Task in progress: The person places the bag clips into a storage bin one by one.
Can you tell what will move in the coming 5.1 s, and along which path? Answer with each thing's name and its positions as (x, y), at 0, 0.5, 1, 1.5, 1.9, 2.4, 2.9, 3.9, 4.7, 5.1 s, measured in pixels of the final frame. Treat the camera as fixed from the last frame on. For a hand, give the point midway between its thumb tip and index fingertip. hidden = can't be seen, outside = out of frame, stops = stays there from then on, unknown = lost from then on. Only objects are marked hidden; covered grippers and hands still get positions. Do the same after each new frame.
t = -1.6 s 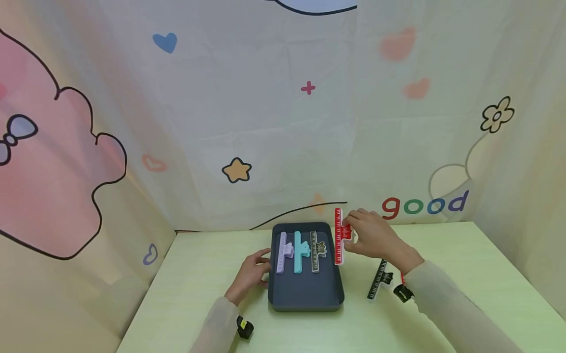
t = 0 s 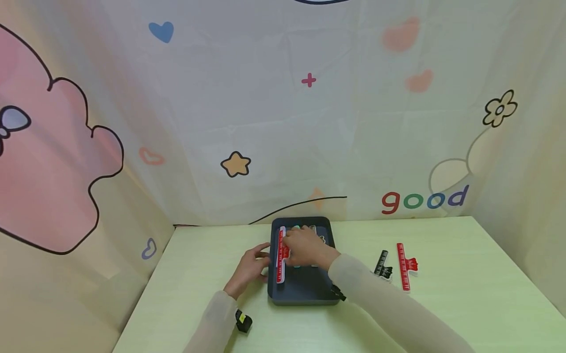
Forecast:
red bag clip: (282, 256) (281, 269) stops
right hand: (288, 250) (287, 260) (285, 263) (285, 255) (295, 244) (316, 236) (342, 233) (378, 247) (379, 267) (381, 269)

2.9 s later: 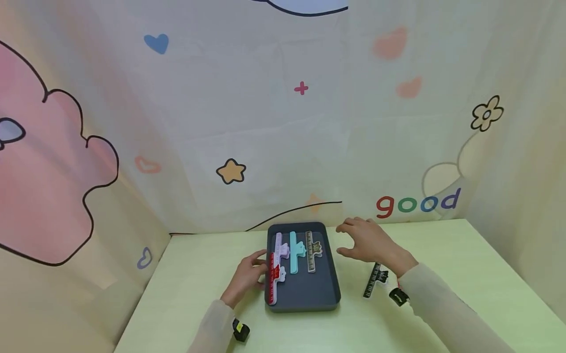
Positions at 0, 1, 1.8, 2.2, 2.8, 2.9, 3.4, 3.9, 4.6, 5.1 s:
black bag clip: (375, 276) (375, 276) (375, 276) (374, 276) (375, 275) (375, 275) (372, 268) (365, 257) (339, 244) (315, 245)
right hand: (337, 237) (373, 251) (375, 270) (377, 272) (377, 272) (377, 272) (374, 262) (368, 252) (343, 239) (321, 240)

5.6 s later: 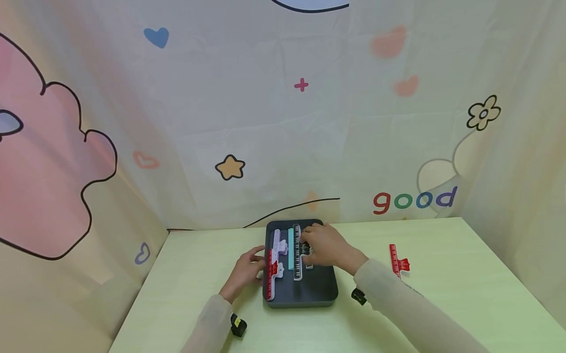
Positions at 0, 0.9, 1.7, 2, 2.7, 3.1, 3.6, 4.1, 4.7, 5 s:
black bag clip: (300, 252) (291, 272) (287, 277) stops
right hand: (304, 246) (296, 264) (296, 268) (299, 263) (317, 251) (335, 247) (352, 247) (370, 246) (388, 251) (393, 253)

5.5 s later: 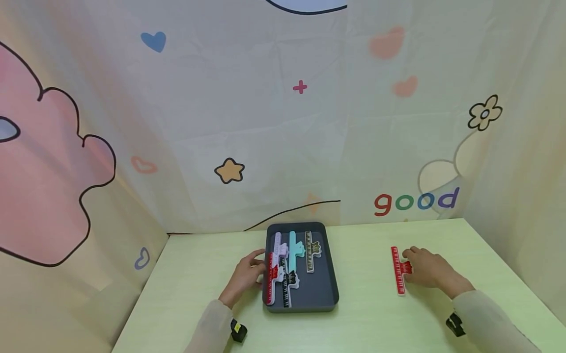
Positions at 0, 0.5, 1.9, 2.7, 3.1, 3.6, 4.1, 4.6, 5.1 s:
red bag clip: (400, 270) (399, 270) (390, 253) (368, 242) (350, 239) (332, 247) (318, 257) (311, 266) (307, 274)
right hand: (398, 262) (397, 265) (388, 248) (368, 238) (352, 235) (335, 242) (320, 251) (313, 259) (308, 265)

